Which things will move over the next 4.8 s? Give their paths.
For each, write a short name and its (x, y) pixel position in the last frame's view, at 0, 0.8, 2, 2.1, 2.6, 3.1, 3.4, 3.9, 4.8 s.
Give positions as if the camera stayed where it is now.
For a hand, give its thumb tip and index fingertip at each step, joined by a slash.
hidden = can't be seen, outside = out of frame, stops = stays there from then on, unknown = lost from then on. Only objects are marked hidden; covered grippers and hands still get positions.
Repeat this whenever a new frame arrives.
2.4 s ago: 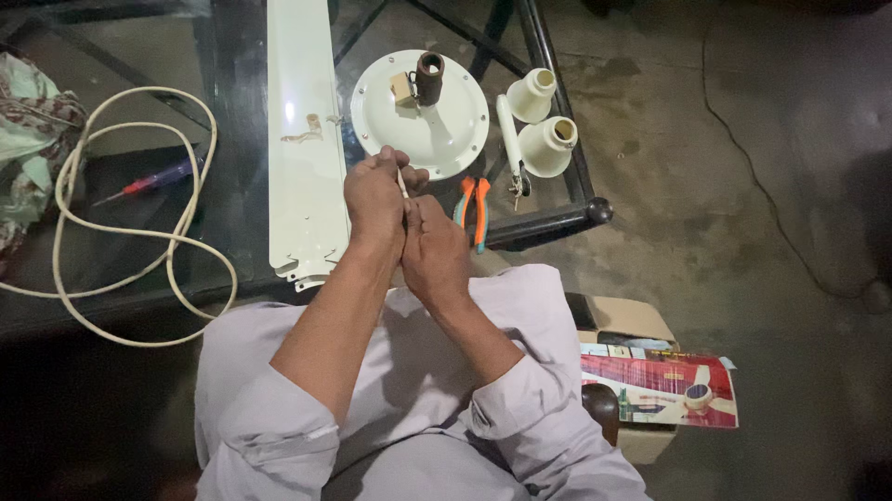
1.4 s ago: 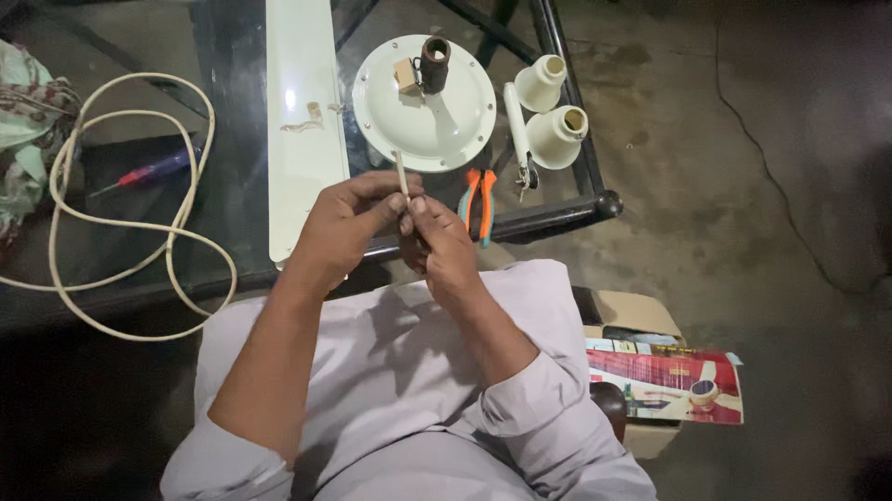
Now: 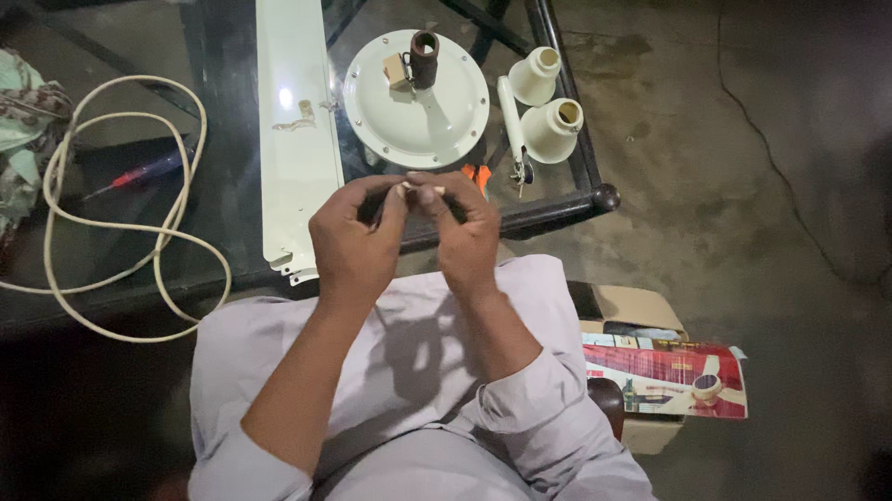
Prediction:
white electrical cable: (415, 188) (396, 202) (409, 232) (413, 237) (413, 249) (438, 276) (441, 282) (440, 273) (454, 292)
left hand: (399, 192)/(400, 187) (375, 202)/(378, 196) (398, 233)/(401, 220) (403, 241)/(402, 233) (398, 254)/(396, 253) (426, 285)/(421, 283) (426, 290)/(422, 288) (438, 255)/(430, 277) (443, 287)/(450, 324)
right hand: (426, 191)/(418, 182) (416, 197)/(415, 219) (425, 226)/(416, 247) (428, 238)/(416, 252) (438, 266)/(425, 244) (444, 283)/(440, 319) (445, 293)/(451, 319) (460, 263)/(461, 253) (472, 293)/(469, 275)

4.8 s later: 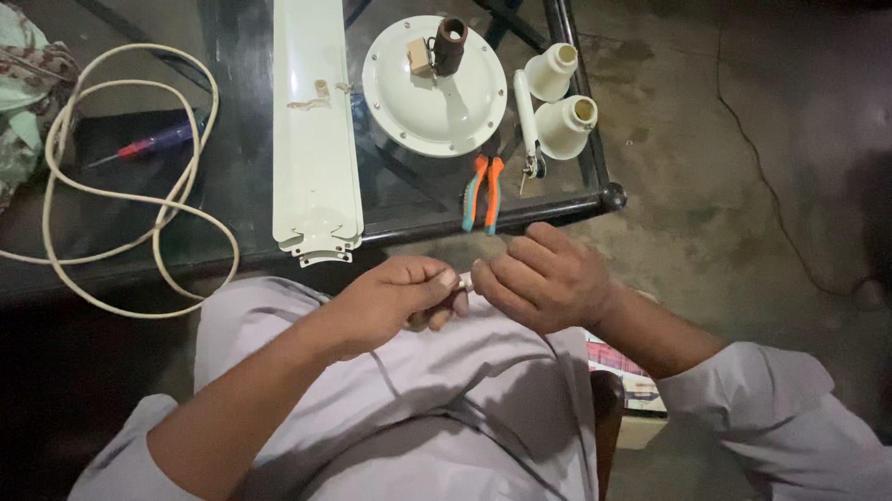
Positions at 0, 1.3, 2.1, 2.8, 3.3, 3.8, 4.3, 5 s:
white electrical cable: (464, 281) (436, 216) (443, 218) (459, 289) (469, 309) (476, 315) (475, 321) (481, 337)
orange and teal pliers: (485, 182) (485, 182) (492, 255) (473, 283) (476, 295) (485, 301) (478, 313) (485, 326)
left hand: (452, 276)/(457, 313) (424, 229)/(438, 227) (433, 228)/(434, 219) (439, 292)/(440, 278) (430, 314)/(440, 299) (435, 327)/(438, 310) (447, 329)/(462, 345) (447, 344)/(462, 324)
right hand: (483, 282)/(481, 264) (468, 191)/(507, 187) (482, 306)/(481, 235) (467, 293)/(491, 233) (477, 297)/(498, 242) (480, 301)/(500, 260) (468, 296)/(487, 290) (500, 341)/(496, 278)

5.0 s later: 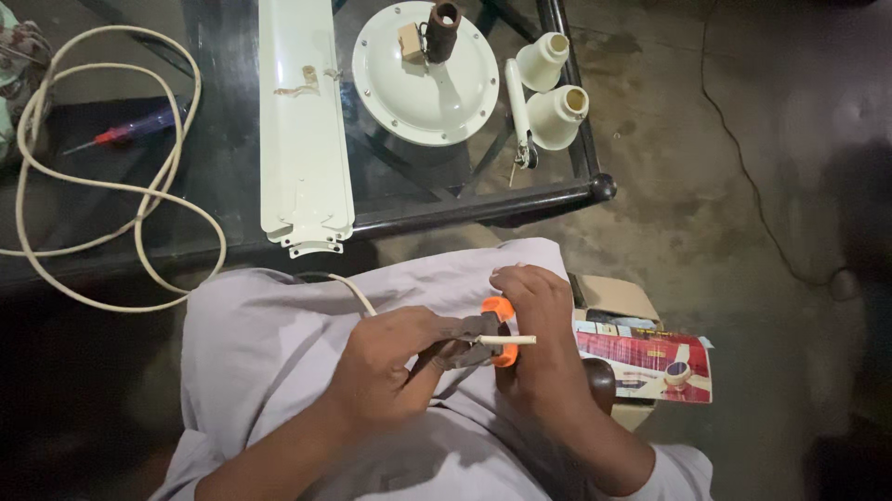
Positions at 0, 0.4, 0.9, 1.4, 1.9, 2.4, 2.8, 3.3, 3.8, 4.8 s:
white electrical cable: (484, 340) (492, 356) (489, 348) (492, 370) (490, 349) (490, 368) (489, 361) (497, 363) (491, 347) (489, 333)
left hand: (449, 347)/(464, 327) (456, 377)/(470, 349) (444, 361)/(454, 337) (449, 389)/(461, 356) (450, 363)/(458, 339) (446, 383)/(454, 363) (451, 372)/(453, 354) (464, 374)/(464, 358) (468, 370)/(461, 339) (482, 353)/(443, 347)
right hand: (499, 343)/(497, 280) (471, 323)/(504, 317) (467, 334)/(487, 284) (467, 322)/(487, 288) (455, 319)/(481, 305) (454, 324)/(472, 288) (449, 336)/(470, 291) (452, 366)/(487, 328) (496, 363)/(476, 313) (496, 364)/(491, 324)

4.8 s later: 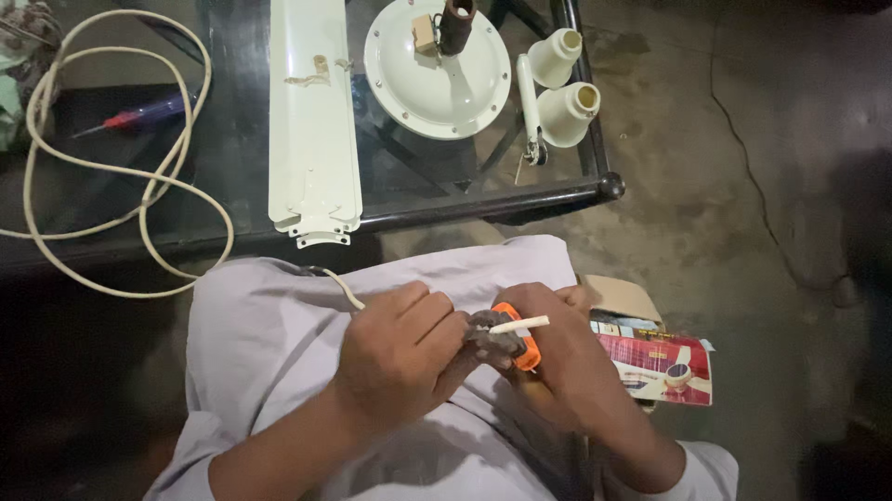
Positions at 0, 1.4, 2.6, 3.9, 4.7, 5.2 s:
white electrical cable: (496, 328) (504, 343) (525, 376) (512, 370) (516, 385) (514, 428)
orange and teal pliers: (514, 337) (511, 370) (526, 370) (518, 370) (521, 391) (525, 444)
left hand: (489, 349)/(450, 342) (505, 361)/(482, 349) (480, 381)/(502, 353) (463, 388)/(482, 354) (482, 415)/(477, 387) (473, 455)/(460, 430)
right hand: (500, 359)/(496, 320) (484, 419)/(476, 374) (496, 375)/(514, 313) (501, 372)/(507, 340) (489, 408)/(497, 367) (513, 474)/(523, 443)

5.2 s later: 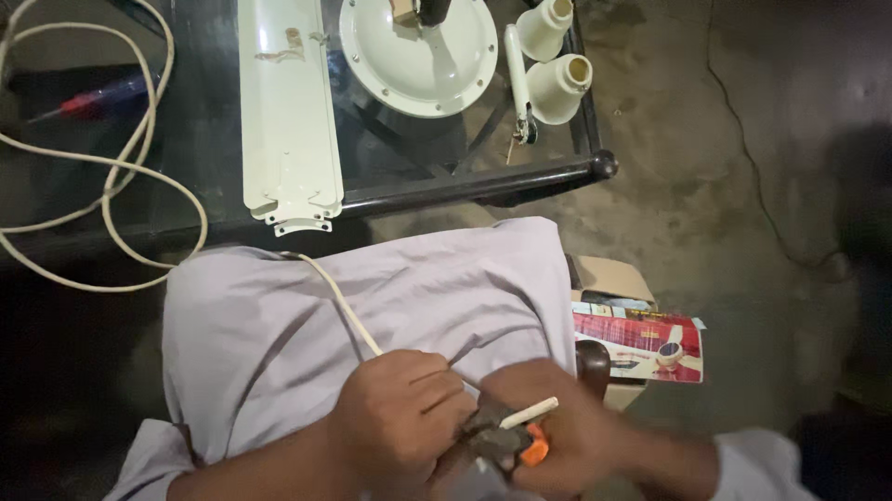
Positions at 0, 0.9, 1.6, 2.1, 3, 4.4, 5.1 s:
white electrical cable: (506, 422) (351, 370) (382, 327) (385, 302) (388, 252) (369, 208) (376, 210)
orange and teal pliers: (519, 436) (568, 364) (495, 232) (469, 166) (457, 138) (466, 155) (466, 155)
left hand: (465, 450)/(451, 425) (396, 377)/(333, 380) (382, 337)/(394, 334) (380, 313)/(384, 302) (380, 257)/(395, 256) (353, 203)/(355, 197) (360, 209)/(361, 203)
right hand: (507, 466)/(517, 435) (541, 381)/(543, 329) (490, 213)/(486, 196) (448, 182)/(494, 161) (439, 144)/(488, 119) (380, 219)/(373, 211) (390, 218)/(379, 218)

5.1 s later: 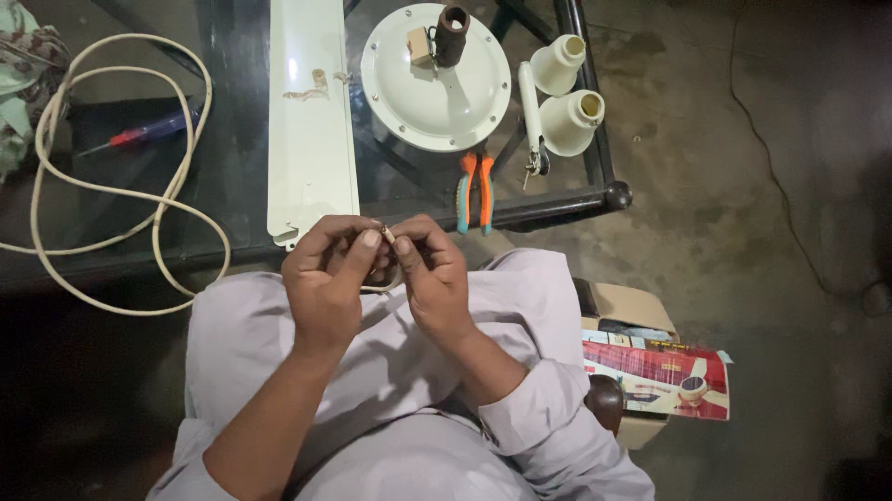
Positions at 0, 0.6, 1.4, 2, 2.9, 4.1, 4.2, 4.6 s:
white electrical cable: (387, 235) (391, 239) (424, 306) (423, 313) (430, 316) (426, 323) (426, 332) (423, 352)
left hand: (371, 235)/(373, 228) (372, 239)/(374, 231) (417, 320)/(407, 307) (430, 335)/(403, 306) (420, 331)/(411, 314) (420, 331)/(405, 318) (419, 339)/(404, 327) (417, 361)/(406, 350)
right hand: (401, 242)/(390, 242) (402, 249)/(393, 243) (423, 298)/(418, 302) (419, 301)/(415, 306) (431, 309)/(425, 316) (439, 318)/(440, 311) (439, 322)/(437, 320) (437, 342)/(435, 344)

